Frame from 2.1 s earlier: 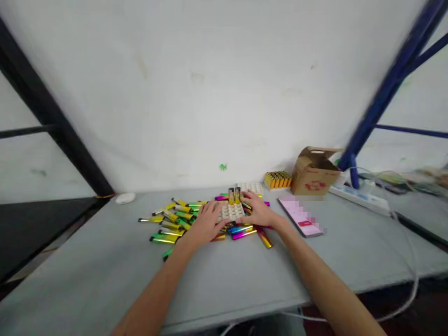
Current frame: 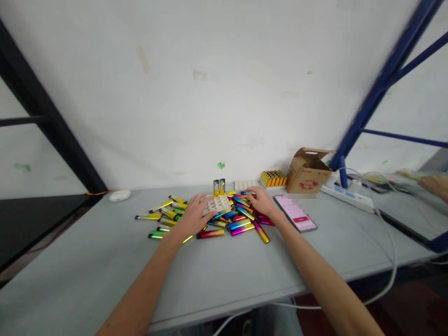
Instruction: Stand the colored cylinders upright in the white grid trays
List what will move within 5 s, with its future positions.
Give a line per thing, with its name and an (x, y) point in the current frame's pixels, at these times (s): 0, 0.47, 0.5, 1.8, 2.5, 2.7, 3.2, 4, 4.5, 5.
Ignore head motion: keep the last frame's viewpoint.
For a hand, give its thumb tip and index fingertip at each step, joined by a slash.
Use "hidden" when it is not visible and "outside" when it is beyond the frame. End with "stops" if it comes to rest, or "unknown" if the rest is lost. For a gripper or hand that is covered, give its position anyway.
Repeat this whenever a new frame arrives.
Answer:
white grid tray: (218, 203) (212, 203) (213, 203) (233, 214) (227, 214) stops
gold and silver lighter: hidden hidden hidden hidden hidden hidden hidden (179, 198) (219, 197) (219, 190)
left hand: (214, 211)/(214, 198) (209, 209)/(208, 197) (209, 209)/(208, 197) (232, 224)/(232, 205) (212, 207)/(214, 199) (189, 202)/(186, 200) (188, 204)/(189, 208) (175, 202)/(181, 197) (213, 199)/(215, 196) (213, 196)/(209, 193)
right hand: (248, 193)/(244, 193) (232, 192)/(231, 194) (232, 192)/(231, 194) (239, 227)/(236, 201) (238, 228)/(237, 203) (238, 227)/(238, 202) (238, 224)/(238, 199) (238, 224)/(238, 200) (237, 223)/(237, 199) (258, 189)/(253, 183)

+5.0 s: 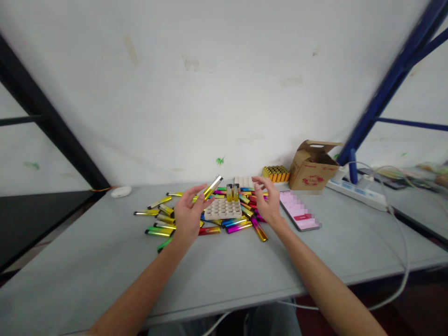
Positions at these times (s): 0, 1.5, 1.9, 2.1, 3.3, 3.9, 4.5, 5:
gold and silver lighter: (213, 187) (263, 193) (259, 193) (257, 193) (236, 187) (227, 193) stops
left hand: (206, 193)/(203, 190) (221, 216)/(214, 200) stops
right hand: (254, 186)/(250, 180) (262, 184)/(265, 197) (259, 185)/(263, 197) (257, 185)/(259, 198) (240, 183)/(236, 181) (226, 194)/(224, 188) (232, 193)/(223, 185) (240, 211)/(244, 183)

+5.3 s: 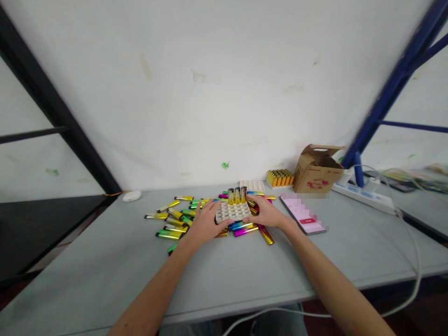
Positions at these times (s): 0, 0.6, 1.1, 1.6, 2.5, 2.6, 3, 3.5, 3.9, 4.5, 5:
gold and silver lighter: hidden hidden hidden (186, 198) (215, 198) (215, 202) (230, 206) (255, 196) (255, 196) (253, 200) (253, 200)
left hand: (230, 220)/(223, 202) (190, 207)/(188, 206) (188, 207)/(186, 198) (182, 205)/(188, 193) (215, 203)/(216, 195) (216, 203)/(219, 197) (229, 210)/(226, 196) (221, 206)/(216, 192) (225, 215)/(220, 202) (227, 219)/(219, 202) (227, 219)/(220, 203)
right hand: (244, 220)/(243, 195) (243, 220)/(243, 197) (242, 220)/(244, 197) (242, 219)/(244, 197) (244, 211)/(248, 189) (250, 202)/(253, 182) (234, 209)/(233, 194) (259, 185)/(252, 189) (261, 182)/(250, 191) (258, 187)/(254, 197) (254, 193)/(254, 200)

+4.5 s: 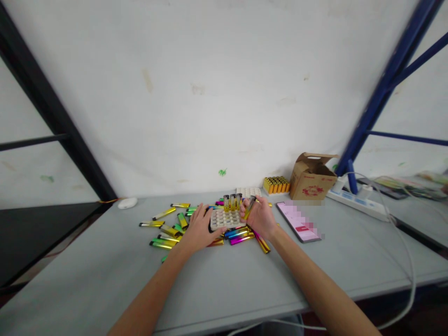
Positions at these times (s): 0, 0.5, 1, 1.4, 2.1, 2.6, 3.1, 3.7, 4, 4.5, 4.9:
gold and silver lighter: (249, 207) (249, 208) (248, 208) (248, 211) (251, 209) (248, 210) (247, 207) (225, 199) (221, 204) stops
right hand: (254, 195)/(250, 205) (250, 200)/(250, 207) (248, 199)/(248, 208) (250, 198)/(248, 211) (252, 197)/(249, 208) (245, 202)/(246, 212) (249, 199)/(243, 203) (220, 201)/(218, 196) (222, 201)/(220, 198) (221, 200)/(218, 196) (238, 219)/(240, 197)

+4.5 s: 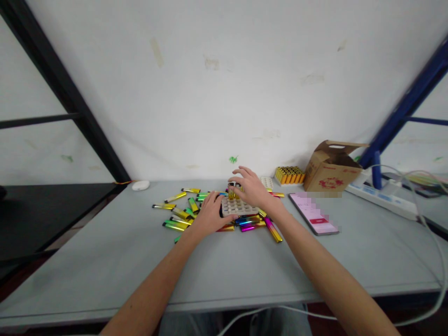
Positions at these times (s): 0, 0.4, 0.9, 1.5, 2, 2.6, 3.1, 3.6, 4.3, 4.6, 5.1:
gold and silver lighter: (176, 197) (176, 197) (176, 197) (179, 195) (200, 188) (226, 195) (257, 193) (263, 191) (258, 194) (255, 193) (254, 190)
left hand: (235, 216)/(228, 197) (236, 215)/(229, 198) (234, 214)/(227, 195) (175, 198)/(178, 195) (200, 191)/(198, 180) (225, 199)/(216, 180) (229, 210)/(223, 193) (230, 217)/(224, 200) (230, 216)/(225, 200) (230, 216)/(225, 199) (228, 210)/(224, 197)
right hand: (232, 187)/(229, 182) (249, 207)/(252, 185) (249, 214)/(252, 190) (249, 214)/(252, 190) (248, 214)/(252, 189) (228, 208)/(225, 195) (255, 189)/(251, 194) (262, 179)/(260, 194) (255, 188)/(256, 198) (254, 184)/(249, 198) (257, 184)/(249, 187)

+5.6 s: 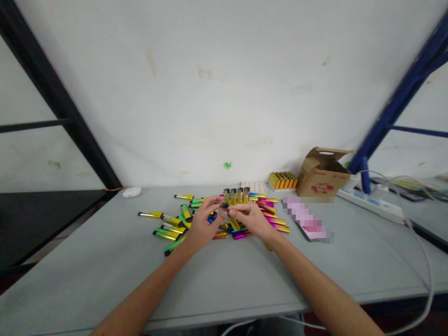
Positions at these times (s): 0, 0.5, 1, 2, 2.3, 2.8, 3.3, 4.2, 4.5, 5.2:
gold and silver lighter: (230, 215) (208, 194) (216, 198) stops
gold and silver lighter: (184, 196) (184, 196) (184, 196) (184, 196) (184, 196) (185, 197) (180, 198) (235, 207) (249, 199) (257, 198)
left hand: (225, 211)/(227, 208) (207, 192)/(205, 189) (217, 196)/(213, 193) (217, 202)/(218, 197) (194, 198)/(197, 193) (182, 200)/(186, 196) (174, 201)/(178, 194) (227, 216)/(220, 195) (214, 205)/(207, 190) (222, 223)/(216, 205)
right hand: (228, 212)/(228, 221) (256, 190)/(253, 193) (244, 222)/(246, 198) (242, 220)/(245, 198) (243, 220)/(246, 199) (244, 213)/(245, 201) (246, 208)/(246, 201) (229, 214)/(226, 212) (243, 199)/(242, 202) (260, 185)/(256, 197)

